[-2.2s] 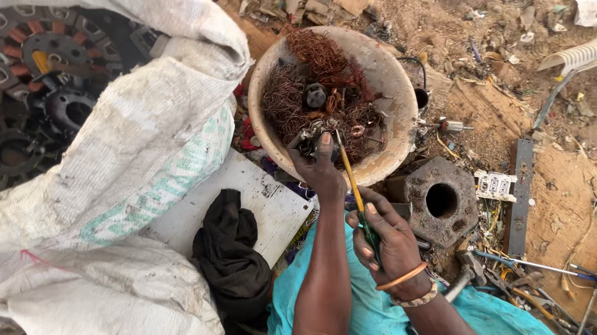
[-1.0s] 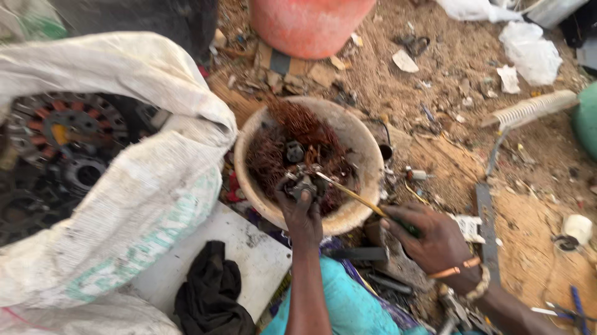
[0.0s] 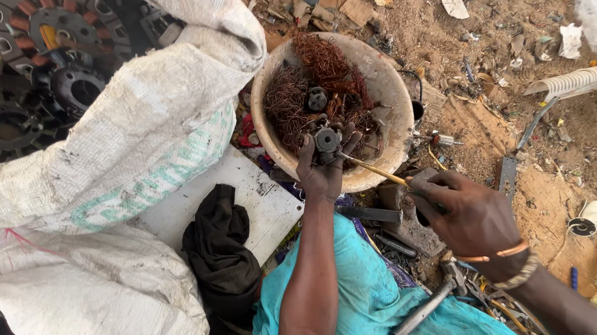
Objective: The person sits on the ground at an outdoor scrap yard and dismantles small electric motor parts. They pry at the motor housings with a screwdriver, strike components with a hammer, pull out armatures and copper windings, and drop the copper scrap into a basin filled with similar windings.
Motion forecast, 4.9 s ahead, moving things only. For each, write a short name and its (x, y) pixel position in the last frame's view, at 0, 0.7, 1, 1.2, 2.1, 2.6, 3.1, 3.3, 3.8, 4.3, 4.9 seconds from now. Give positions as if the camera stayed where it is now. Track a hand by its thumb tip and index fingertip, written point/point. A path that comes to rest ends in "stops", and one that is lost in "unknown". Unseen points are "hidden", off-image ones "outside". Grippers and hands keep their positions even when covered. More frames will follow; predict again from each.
screwdriver with yellow shaft and green handle: (396, 180) (389, 172) (388, 169) (392, 170) (379, 195) (376, 189) (389, 198) (385, 201) (379, 202) (372, 203) (359, 204)
small dark motor housing part: (326, 142) (326, 145) (334, 149) (336, 151) (327, 145) (331, 144) (315, 144) stops
left hand: (306, 138)/(321, 120) (307, 136)/(324, 120) (323, 140)/(334, 124) (325, 142)/(331, 128) (307, 141)/(321, 124) (310, 139)/(323, 124) (287, 139)/(322, 123) (288, 138)/(323, 121) (293, 142)/(316, 120) (290, 145)/(311, 121) (291, 145)/(311, 126)
right hand: (414, 201)/(412, 188) (421, 196)/(402, 180) (415, 193)/(417, 182) (419, 184)/(418, 182) (389, 220)/(383, 193) (388, 208)/(381, 191) (403, 226)/(402, 206) (402, 228)/(400, 208) (394, 227)/(391, 208) (387, 231)/(386, 212) (367, 232)/(367, 211)

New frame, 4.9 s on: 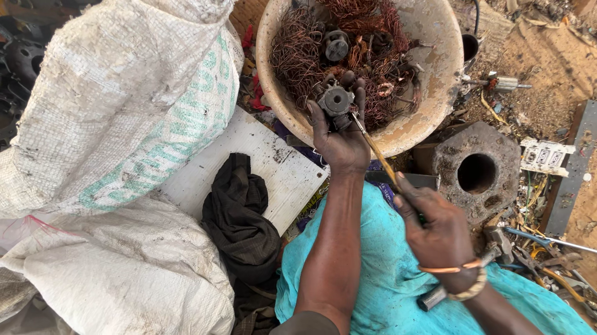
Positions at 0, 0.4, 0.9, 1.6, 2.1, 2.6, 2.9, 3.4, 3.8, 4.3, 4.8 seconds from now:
screwdriver with yellow shaft and green handle: (388, 169) (410, 160) (385, 165) (417, 157) (393, 168) (403, 171) (403, 165) (409, 174) (400, 172) (370, 164) (381, 178)
small dark motor housing part: (337, 104) (353, 103) (339, 102) (360, 105) (347, 105) (342, 107) (345, 106) (347, 107) (341, 108) (328, 115) (332, 112)
left hand: (307, 103)/(330, 78) (326, 98)/(345, 80) (311, 103)/(334, 86) (341, 99)/(350, 80) (319, 101)/(346, 92) (314, 102)/(346, 88) (324, 100)/(351, 88) (320, 102)/(346, 86) (315, 105)/(336, 88) (302, 115)/(327, 97) (305, 110)/(325, 90)
right hand: (396, 202)/(397, 177) (420, 194)/(414, 161) (411, 206)/(393, 170) (437, 188)/(423, 161) (416, 213)/(400, 175) (423, 216)/(411, 181) (424, 203)/(411, 168) (434, 226)/(422, 188) (419, 215)/(408, 182) (383, 209)/(382, 176) (389, 218)/(389, 188)

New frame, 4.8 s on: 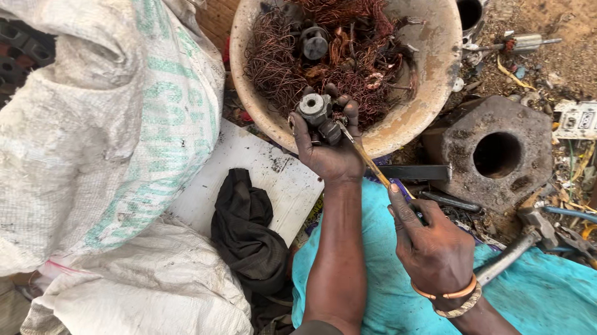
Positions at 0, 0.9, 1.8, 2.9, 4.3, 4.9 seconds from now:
screwdriver with yellow shaft and green handle: (382, 177) (406, 173) (417, 166) (398, 169) (437, 161) (436, 149)
small dark motor housing part: (320, 114) (336, 120) (319, 113) (317, 114) (331, 114) (332, 113)
left hand: (290, 117)/(309, 92) (308, 109)/(331, 68) (285, 107)/(312, 70) (282, 110)/(314, 73) (301, 104)/(339, 78) (303, 103)/(336, 78)
right hand: (396, 219)/(390, 189) (433, 208)/(421, 177) (434, 205)/(436, 174) (418, 209)/(420, 182) (476, 201)/(457, 165) (488, 196)/(452, 152)

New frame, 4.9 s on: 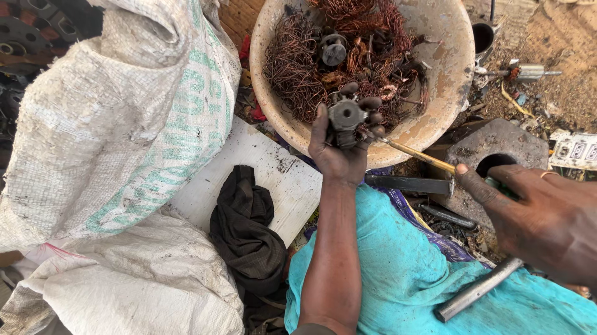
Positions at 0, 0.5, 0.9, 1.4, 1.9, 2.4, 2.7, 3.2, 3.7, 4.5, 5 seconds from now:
screwdriver with yellow shaft and green handle: (442, 165) (437, 166) (429, 173) (421, 170) (415, 169) (417, 180) (427, 189) (408, 191) (407, 183) (391, 176) (415, 178)
small dark motor housing part: (345, 120) (347, 119) (342, 116) (337, 116) (331, 118) (340, 114) (347, 109) (340, 115) (346, 115) (339, 123) (342, 117)
left hand: (318, 107)/(352, 87) (320, 107)/(351, 89) (315, 107)/(344, 90) (310, 109)/(338, 91) (304, 115)/(331, 94) (308, 117)/(334, 89) (312, 112)/(341, 88) (302, 106)/(345, 75) (313, 105)/(345, 79) (309, 115)/(341, 91) (311, 112)/(342, 83)
right hand: (489, 214)/(457, 169) (490, 218)/(459, 177) (449, 202)/(439, 175) (456, 211)/(437, 174) (454, 213)/(430, 174) (423, 211)/(427, 186) (429, 223)/(439, 201) (419, 228)/(427, 204) (424, 228)/(418, 200) (406, 215)/(405, 192) (440, 230)/(428, 201)

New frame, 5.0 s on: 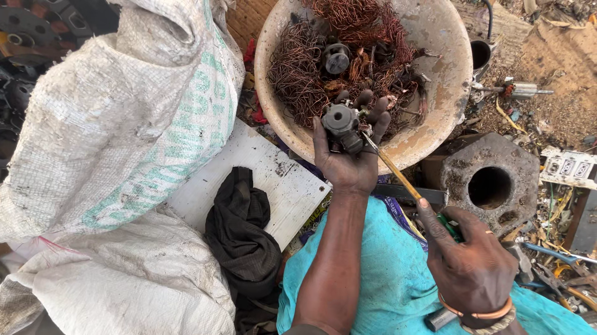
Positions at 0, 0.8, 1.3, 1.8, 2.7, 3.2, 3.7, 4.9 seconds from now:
screwdriver with yellow shaft and green handle: (410, 188) (420, 191) (432, 167) (408, 108) (414, 150) (428, 195) (406, 188) (388, 184)
small dark motor housing part: (342, 125) (336, 126) (354, 125) (363, 124) (347, 127) (351, 111) (348, 100) (344, 100)
left hand: (312, 118)/(343, 91) (307, 119)/(343, 90) (326, 116)/(344, 93) (332, 116)/(358, 89) (317, 110)/(342, 94) (319, 91)/(341, 73) (322, 84)/(343, 63) (318, 93)/(332, 77)
right hand: (433, 239)/(423, 210) (430, 227)/(439, 202) (428, 194)/(437, 177) (383, 135)/(399, 123) (395, 179)/(415, 164) (446, 233)/(450, 207) (422, 223)/(424, 202) (395, 221)/(401, 196)

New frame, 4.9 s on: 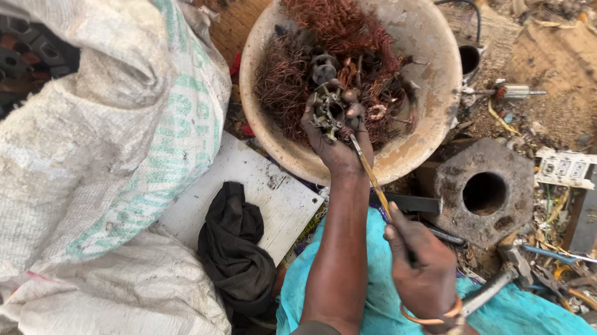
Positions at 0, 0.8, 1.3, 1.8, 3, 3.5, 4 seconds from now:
screwdriver with yellow shaft and green handle: (381, 195) (388, 195) (416, 181) (410, 192) (431, 154) (439, 187) (417, 182)
small dark motor housing part: (332, 112) (342, 110) (344, 108) (352, 109) (347, 106) (350, 94) (355, 108)
left hand: (305, 106)/(319, 88) (314, 107)/(334, 85) (316, 104)/(336, 88) (325, 100)/(344, 81) (345, 95)/(338, 99) (341, 95)/(336, 87) (330, 93)/(350, 85)
right hand: (389, 233)/(394, 208) (393, 229)/(403, 206) (452, 223)/(428, 190) (419, 223)/(420, 192) (468, 202)/(440, 155) (448, 217)/(453, 188) (429, 218)/(434, 194)

